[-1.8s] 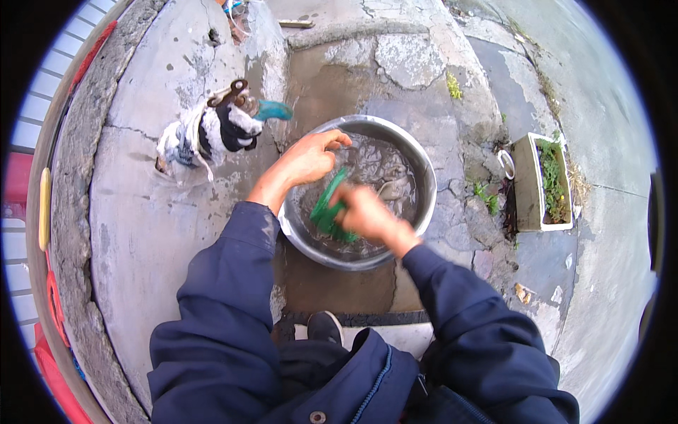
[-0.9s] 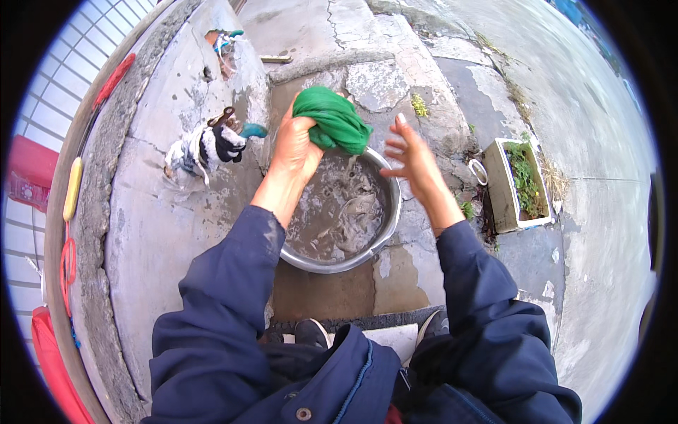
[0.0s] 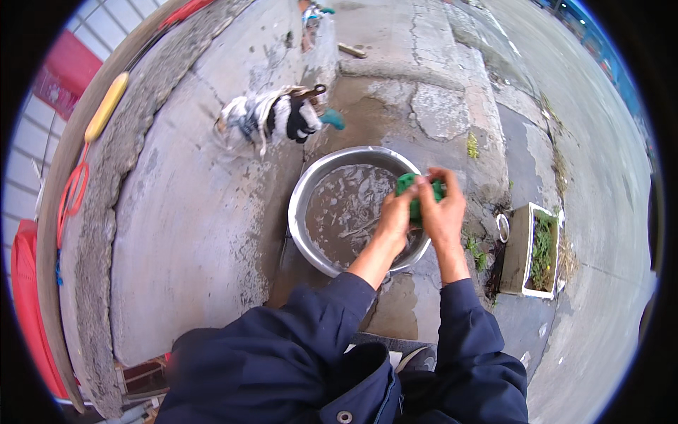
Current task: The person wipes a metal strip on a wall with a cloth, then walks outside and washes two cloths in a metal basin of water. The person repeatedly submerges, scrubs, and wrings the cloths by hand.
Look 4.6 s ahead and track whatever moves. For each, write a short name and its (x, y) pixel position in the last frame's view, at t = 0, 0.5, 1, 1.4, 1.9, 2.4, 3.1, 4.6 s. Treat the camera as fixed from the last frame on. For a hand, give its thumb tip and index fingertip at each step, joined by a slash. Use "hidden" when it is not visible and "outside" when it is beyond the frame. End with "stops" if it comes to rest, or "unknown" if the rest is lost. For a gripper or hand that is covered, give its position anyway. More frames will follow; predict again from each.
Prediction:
green cloth: (417, 193) (421, 182) (403, 200) (391, 212) (425, 134) (153, 24) (130, 34) (130, 34)
gray striped cloth: (385, 231) (385, 231) (385, 231) (385, 231) (385, 231) (385, 231) (385, 231) (362, 195)
left hand: (415, 181)/(422, 182) (430, 171)/(425, 173) (371, 166)/(388, 187) (378, 179)/(388, 200) (384, 165)/(401, 172) (404, 158)/(410, 162) (333, 219)/(320, 218) (313, 184)/(327, 182)
right hand: (420, 179)/(432, 173) (437, 172)/(434, 179) (392, 182)/(384, 194) (395, 191)/(389, 206) (422, 136)/(437, 114) (121, 61)/(111, 20) (388, 212)/(407, 198) (391, 222)/(397, 220)

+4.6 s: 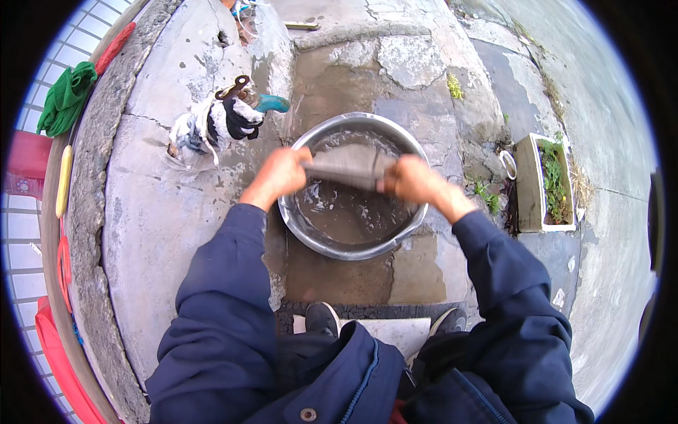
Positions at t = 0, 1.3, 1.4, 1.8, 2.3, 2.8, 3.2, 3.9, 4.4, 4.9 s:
gray striped cloth: (347, 167) (365, 176) (368, 168) (354, 176) (353, 184) (377, 168) (368, 164) (335, 157) (328, 173) (383, 181)
left hand: (295, 170)/(309, 164) (312, 149)/(318, 148) (315, 147)/(320, 146) (323, 139)/(328, 140) (327, 141)/(331, 144) (329, 139)/(333, 142) (327, 148)/(327, 152) (323, 133)/(336, 137) (295, 145)/(309, 143) (312, 161)/(313, 154)
right hand: (384, 188)/(391, 184) (414, 148)/(411, 144) (411, 152)/(409, 148) (356, 194)/(350, 184) (386, 168)/(377, 162) (384, 173)/(380, 167) (372, 187)/(366, 181) (372, 147)/(372, 150) (368, 166)/(362, 171) (357, 196)/(349, 180)

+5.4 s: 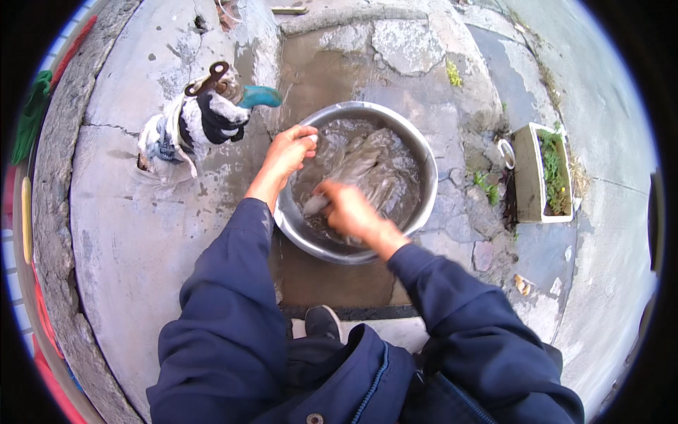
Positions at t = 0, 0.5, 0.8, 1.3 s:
gray striped cloth: (355, 175) (354, 183) (327, 199) (342, 191)
right hand: (346, 190)/(336, 170) (378, 164)/(374, 148) (352, 191)/(344, 178) (369, 167)/(369, 155)

